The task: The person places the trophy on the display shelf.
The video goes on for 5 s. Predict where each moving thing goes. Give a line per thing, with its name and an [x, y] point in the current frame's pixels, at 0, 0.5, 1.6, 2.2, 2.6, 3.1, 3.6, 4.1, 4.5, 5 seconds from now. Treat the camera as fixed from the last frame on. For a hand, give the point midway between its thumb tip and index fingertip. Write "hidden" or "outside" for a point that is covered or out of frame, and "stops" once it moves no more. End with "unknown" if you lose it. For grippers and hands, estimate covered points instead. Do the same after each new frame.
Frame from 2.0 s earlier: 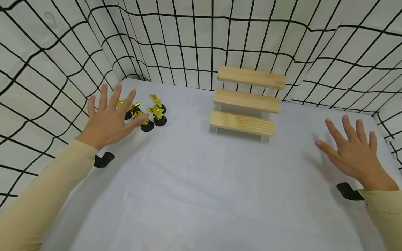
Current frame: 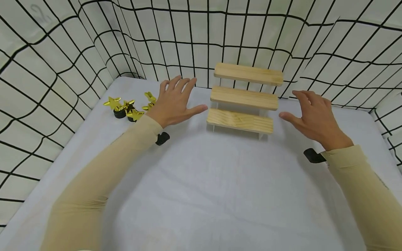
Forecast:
three-tier wooden display shelf: [244, 98] [244, 98] [244, 99] [243, 102] [241, 105] [238, 111] [236, 117] [233, 126] [233, 130] [231, 130]
left hand: [194, 94] [205, 96] [213, 101] [211, 104] [209, 107] [205, 114] [202, 121] [198, 130] [197, 134] [191, 127]
right hand: [278, 104] [266, 104] [257, 107] [256, 109] [254, 112] [252, 119] [250, 126] [250, 135] [250, 138] [249, 139]

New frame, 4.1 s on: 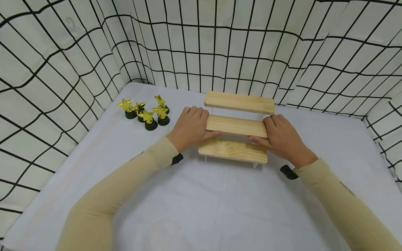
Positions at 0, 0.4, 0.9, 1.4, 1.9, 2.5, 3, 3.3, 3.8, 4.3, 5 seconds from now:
left hand: [204, 130] [203, 133] [197, 126] [155, 107] [120, 95] [115, 102] [124, 107] [125, 109] [123, 108] [123, 108] [120, 106]

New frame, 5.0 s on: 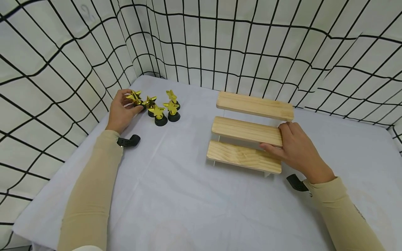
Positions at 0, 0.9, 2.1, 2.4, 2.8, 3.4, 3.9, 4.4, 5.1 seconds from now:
gold star trophy with black base: [138, 100] [130, 94] [152, 91] [162, 93] [174, 95] [193, 103] [209, 115] [229, 127] [250, 145]
left hand: [131, 100] [124, 92] [145, 90] [155, 92] [166, 95] [185, 104] [201, 116] [221, 128] [244, 144]

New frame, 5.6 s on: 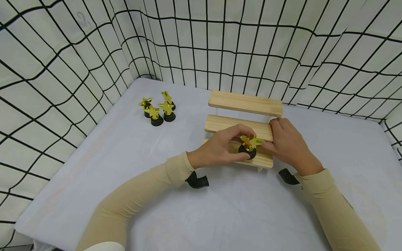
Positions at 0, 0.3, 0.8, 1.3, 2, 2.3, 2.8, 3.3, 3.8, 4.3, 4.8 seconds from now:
gold star trophy with black base: [249, 146] [253, 149] [258, 152] stops
left hand: [245, 147] [248, 150] [253, 152] [254, 154] [255, 151] [255, 152] [248, 149] [229, 138] [200, 112] [158, 90] [138, 87]

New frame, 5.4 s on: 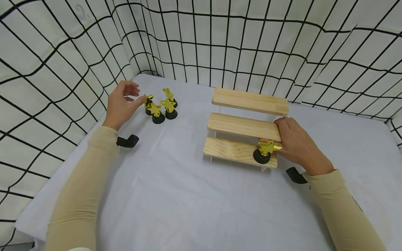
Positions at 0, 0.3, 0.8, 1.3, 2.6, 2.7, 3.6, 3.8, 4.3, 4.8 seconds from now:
gold star trophy with black base: [149, 105] [149, 105] [149, 104] [147, 103] [147, 103] [146, 103] [145, 100] [143, 99] [137, 93] [136, 88]
left hand: [136, 91] [137, 94] [138, 96] [139, 98] [142, 104] [142, 104] [139, 101] [137, 99] [131, 92] [130, 88]

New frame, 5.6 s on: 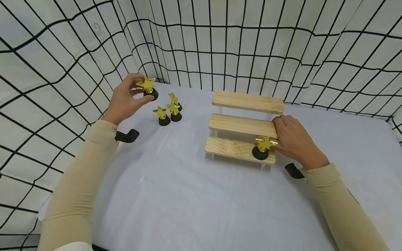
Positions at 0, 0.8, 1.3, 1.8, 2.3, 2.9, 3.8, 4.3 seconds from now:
gold star trophy with black base: [149, 89] [169, 95] [186, 104] [202, 117] [210, 129] [215, 138] [219, 140] [222, 140]
left hand: [143, 89] [164, 96] [178, 108] [196, 119] [205, 131] [209, 139] [214, 141] [215, 140]

